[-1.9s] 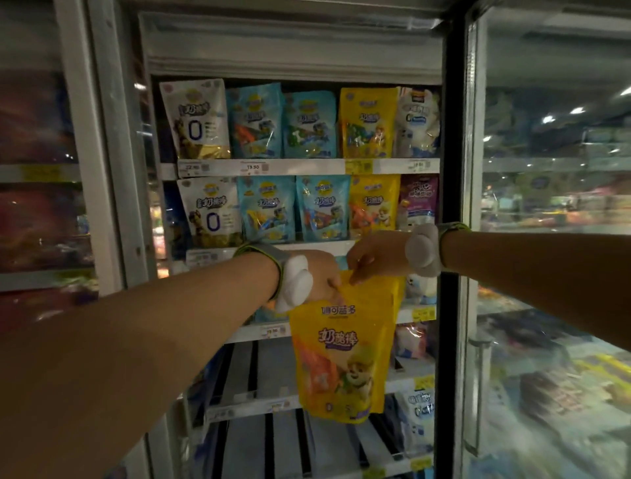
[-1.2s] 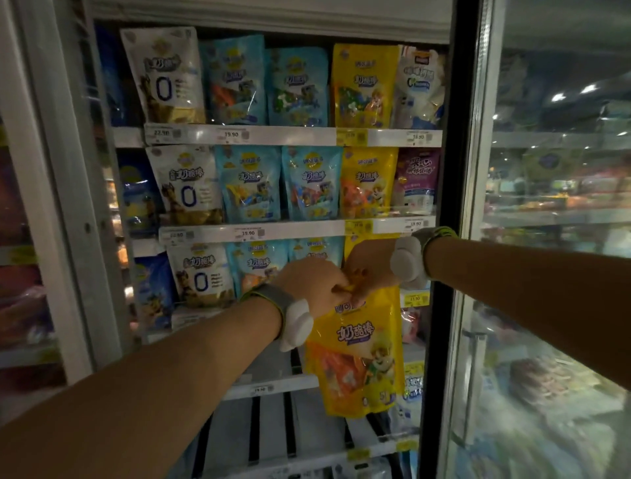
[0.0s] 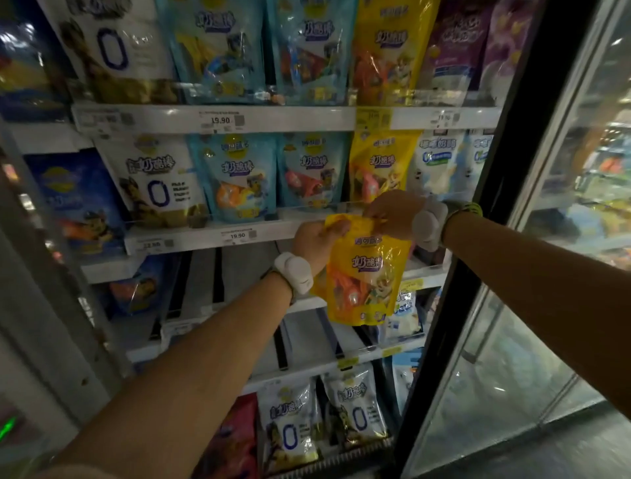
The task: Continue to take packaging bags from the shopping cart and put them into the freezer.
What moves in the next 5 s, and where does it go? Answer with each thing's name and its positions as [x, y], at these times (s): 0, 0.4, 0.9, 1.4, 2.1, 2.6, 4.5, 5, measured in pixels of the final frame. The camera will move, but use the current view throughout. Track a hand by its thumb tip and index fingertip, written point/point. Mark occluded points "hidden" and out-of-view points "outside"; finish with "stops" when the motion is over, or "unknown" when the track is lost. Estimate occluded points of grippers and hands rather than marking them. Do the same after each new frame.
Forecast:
yellow cheese-stick pouch: [363, 272] [368, 287] [381, 291] [376, 270] [366, 257] [360, 260] [354, 258] [354, 258]
yellow cheese-stick pouch: [321, 281] [334, 286] [349, 291] hidden hidden hidden [335, 250] [335, 250]
left hand: [345, 220]/[338, 245] [353, 234]/[353, 254] [369, 253]/[365, 268] [380, 272]/[361, 247] [363, 258]/[353, 237] [356, 264]/[341, 243] [316, 251]/[320, 264] [272, 323]/[283, 331]
right hand: [374, 228]/[365, 216] [369, 242]/[367, 228] [380, 245]/[381, 246] [376, 225]/[374, 226] [375, 228]/[374, 229] [371, 237]/[367, 237] [357, 255]/[361, 255] [327, 332]/[328, 329]

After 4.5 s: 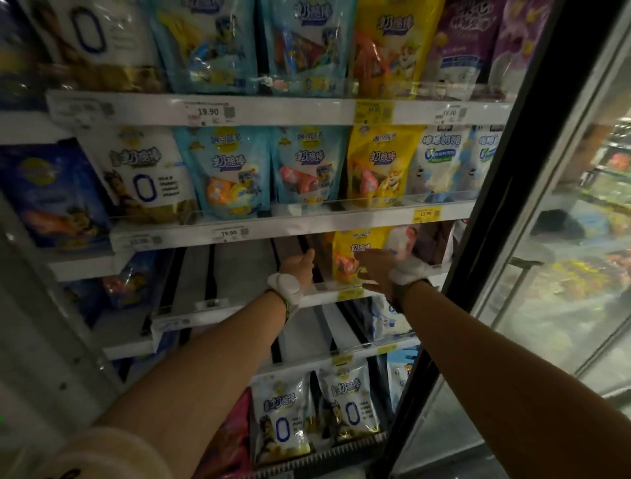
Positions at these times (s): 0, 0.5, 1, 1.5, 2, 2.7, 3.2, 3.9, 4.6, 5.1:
left hand: [310, 251]/[314, 263] [262, 326]/[273, 334] [169, 442]/[185, 437] outside outside unknown
right hand: [353, 256]/[357, 255] [318, 337]/[320, 332] [233, 432]/[235, 428] outside outside outside outside outside outside outside

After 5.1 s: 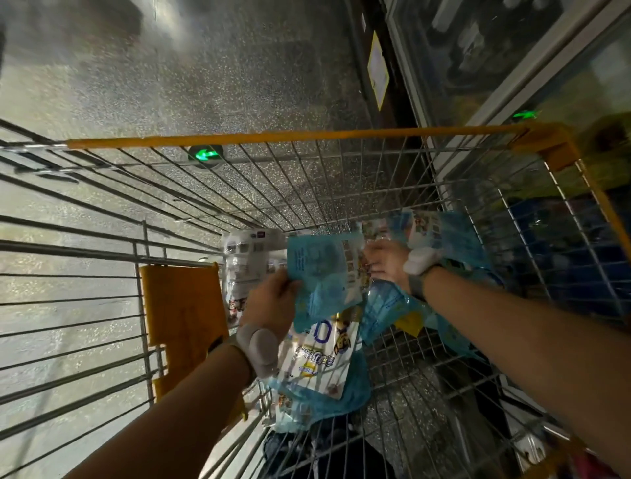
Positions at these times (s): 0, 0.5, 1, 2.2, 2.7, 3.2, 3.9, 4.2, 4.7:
light blue cheese-stick pouch: [326, 274] [277, 255] [264, 258] [277, 247] [290, 277] [317, 291] [489, 333] hidden hidden
light blue cheese-stick pouch: [383, 304] [383, 304] [371, 301] [277, 251] hidden hidden hidden hidden hidden
left hand: [296, 277]/[301, 274] [272, 247]/[269, 243] [236, 273]/[248, 245] [273, 251]/[283, 211] [288, 242]/[297, 249] [306, 247]/[306, 226] [401, 172]/[403, 174] unknown
right hand: [363, 253]/[363, 253] [358, 279]/[338, 256] [372, 271]/[368, 271] [297, 258]/[303, 250] [299, 263]/[296, 259] [350, 245]/[341, 231] [503, 219]/[536, 199] unknown

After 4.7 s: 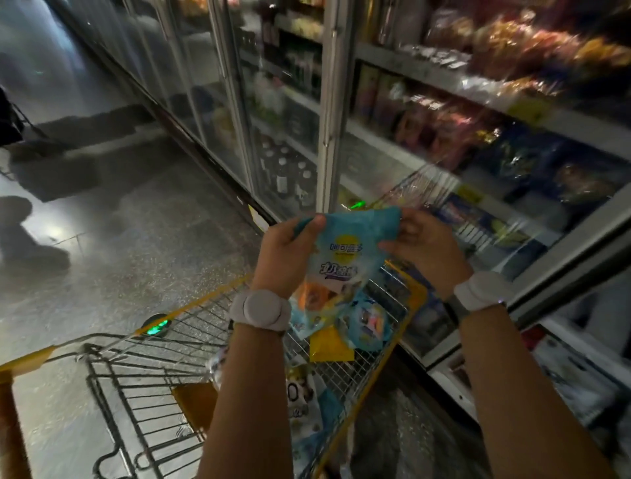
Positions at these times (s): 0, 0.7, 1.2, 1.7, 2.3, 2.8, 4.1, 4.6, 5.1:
light blue cheese-stick pouch: [340, 267] [544, 233] outside outside outside outside outside outside outside
left hand: [323, 214]/[334, 219] [553, 131]/[577, 139] outside outside outside outside outside outside outside
right hand: [381, 247]/[385, 217] outside outside outside outside outside outside outside outside

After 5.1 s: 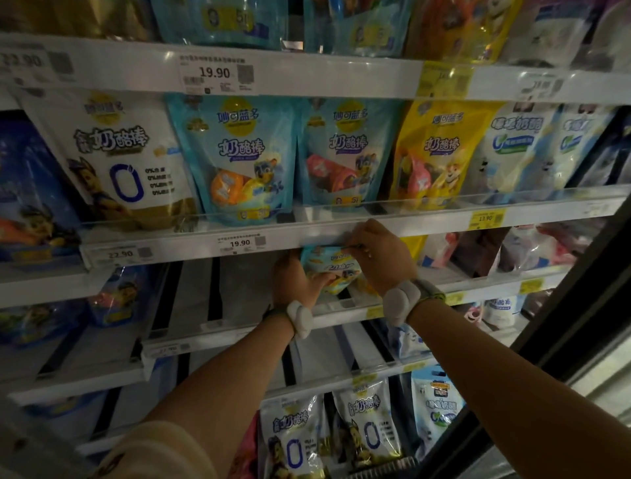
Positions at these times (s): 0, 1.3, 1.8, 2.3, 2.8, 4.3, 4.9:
left hand: [337, 274]/[311, 251] [302, 275]/[285, 256] [274, 364]/[281, 372] outside outside unknown
right hand: [348, 248]/[347, 245] [341, 303]/[352, 263] [333, 364]/[322, 372] outside outside outside outside

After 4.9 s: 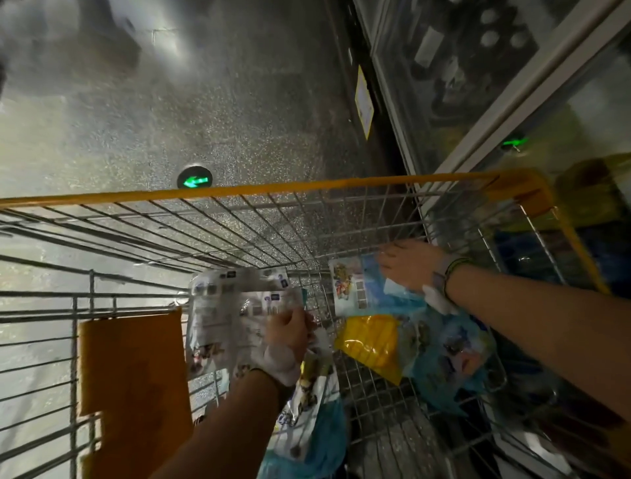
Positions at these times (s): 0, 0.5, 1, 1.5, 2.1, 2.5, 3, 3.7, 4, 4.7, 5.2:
light blue cheese-stick pouch: [409, 283] [382, 294] [310, 299] [281, 321] [272, 323] [271, 330] [261, 340] [299, 335] [306, 323] [343, 328] [394, 326]
light blue cheese-stick pouch: [363, 287] [363, 287] [363, 287] [363, 287] [348, 281] [323, 297] [287, 313] [245, 367] hidden hidden hidden
left hand: [300, 311]/[313, 324] [325, 312]/[320, 315] [284, 303]/[292, 315] [254, 308]/[255, 321] [253, 304]/[249, 321] [257, 315]/[253, 325] [261, 319]/[257, 331] [293, 309]/[282, 337] [294, 307]/[289, 319] [358, 252]/[342, 297] [373, 145]/[383, 131]
right hand: [401, 275]/[381, 265] [382, 278]/[356, 275] [350, 279]/[347, 280] [351, 296]/[339, 283] [341, 306]/[334, 295] [346, 286]/[336, 284] [353, 265]/[349, 259] [322, 295]/[335, 279] [318, 358]/[320, 298] [384, 293]/[376, 282] [529, 193]/[483, 158]

